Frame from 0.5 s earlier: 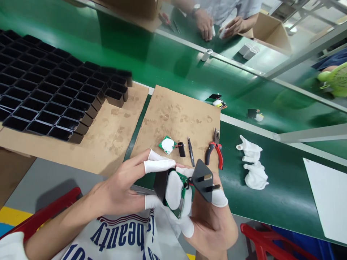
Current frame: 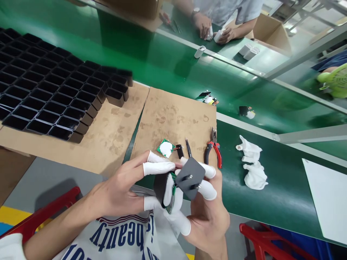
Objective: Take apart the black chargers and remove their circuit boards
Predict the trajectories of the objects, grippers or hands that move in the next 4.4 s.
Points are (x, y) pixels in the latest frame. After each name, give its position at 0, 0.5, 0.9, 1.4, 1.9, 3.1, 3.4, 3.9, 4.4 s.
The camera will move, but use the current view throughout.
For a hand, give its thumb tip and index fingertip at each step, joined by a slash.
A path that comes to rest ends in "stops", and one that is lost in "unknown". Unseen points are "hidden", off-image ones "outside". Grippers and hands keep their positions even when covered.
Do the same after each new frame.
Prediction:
black charger casing: (160, 188) (162, 173) (159, 169) (151, 220) (172, 246) (167, 162) (164, 163) (148, 173) (135, 160)
green circuit board with black plug cap: hidden (171, 175) (166, 171) (156, 235) outside (173, 162) (168, 162) (158, 163) (149, 164)
left hand: (167, 201)/(178, 166) (169, 191)/(175, 159) (164, 183)/(169, 155) (154, 216)/(161, 207) (171, 248)/(180, 241) (173, 176)/(170, 151) (164, 180)/(166, 148) (128, 200)/(156, 167) (127, 188)/(147, 155)

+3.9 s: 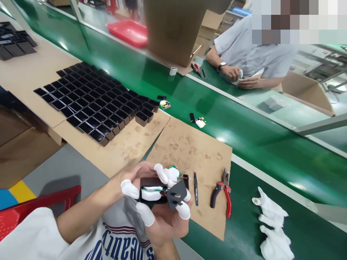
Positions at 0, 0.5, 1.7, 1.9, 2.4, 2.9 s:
black charger casing: (151, 189) (144, 174) (144, 163) (146, 163) (146, 162) (176, 166)
green circuit board with black plug cap: (161, 185) (152, 183) (180, 136) stops
green circuit board with black plug cap: (201, 123) (201, 123) (201, 123) (161, 90) (169, 74) (200, 163)
left hand: (132, 205)/(159, 187) (133, 194)/(153, 174) (140, 170)/(145, 152) (141, 171)/(146, 152) (141, 171)/(145, 149) (170, 177)/(179, 155)

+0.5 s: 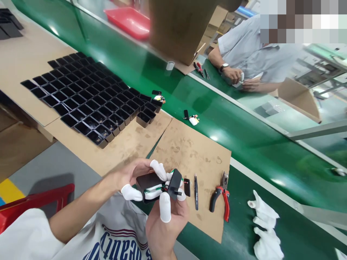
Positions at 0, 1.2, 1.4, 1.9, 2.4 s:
black charger casing: (149, 185) (144, 166) (146, 166) (147, 167) (181, 175)
green circuit board with black plug cap: (155, 191) (182, 139) stops
green circuit board with black plug cap: (194, 120) (194, 120) (168, 92) (183, 73) (209, 174)
left hand: (139, 210)/(158, 183) (140, 173)/(146, 155) (140, 174)/(147, 154) (142, 176)/(147, 153) (175, 185)/(186, 164)
right hand: (159, 188)/(171, 177) (181, 112)/(185, 109) (172, 107)/(175, 101) (196, 96)/(186, 106) (221, 168)/(203, 160)

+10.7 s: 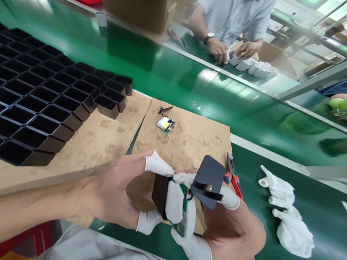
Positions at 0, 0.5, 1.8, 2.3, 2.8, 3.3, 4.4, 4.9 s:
black charger casing: (160, 195) (161, 195) (124, 232) (147, 253) (147, 249) (137, 215) (144, 224) (144, 224)
green circuit board with black plug cap: (177, 204) hidden (141, 228) (146, 237) (148, 235) (138, 206) (141, 216) (140, 216)
black tweezers: hidden hidden (204, 207) (204, 207) (204, 207) (200, 192) outside outside
left hand: (164, 216)/(175, 180) (163, 215)/(176, 183) (138, 247)/(135, 201) outside/(146, 222) outside/(142, 223) (148, 233)/(132, 193) (154, 238)/(134, 213) (153, 235)/(134, 214)

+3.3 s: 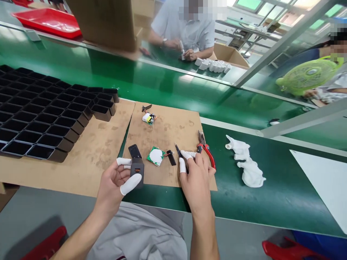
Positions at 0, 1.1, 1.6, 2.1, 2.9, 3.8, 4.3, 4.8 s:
black charger casing: (137, 173) (143, 180) (144, 181) (143, 182) (145, 166) (127, 157) (139, 160) (140, 168)
green circuit board with black plug cap: (137, 168) (140, 176) (140, 177) (141, 178) (145, 161) (123, 156) (139, 159) (140, 167)
black tweezers: (181, 157) (171, 193) (170, 196) (165, 199) (194, 159) (179, 148) stops
left hand: (145, 177)/(132, 164) (152, 187)/(135, 175) (152, 188)/(136, 175) (147, 186)/(136, 175) (150, 168)/(141, 155) (128, 166)/(118, 149) (133, 176)/(132, 153) (139, 180)/(142, 159)
right hand: (184, 160)/(180, 155) (170, 193)/(161, 187) (169, 191)/(163, 199) (161, 197)/(167, 210) (187, 158)/(185, 150) (134, 177)/(137, 150) (142, 167)/(139, 155) (151, 160)/(150, 148)

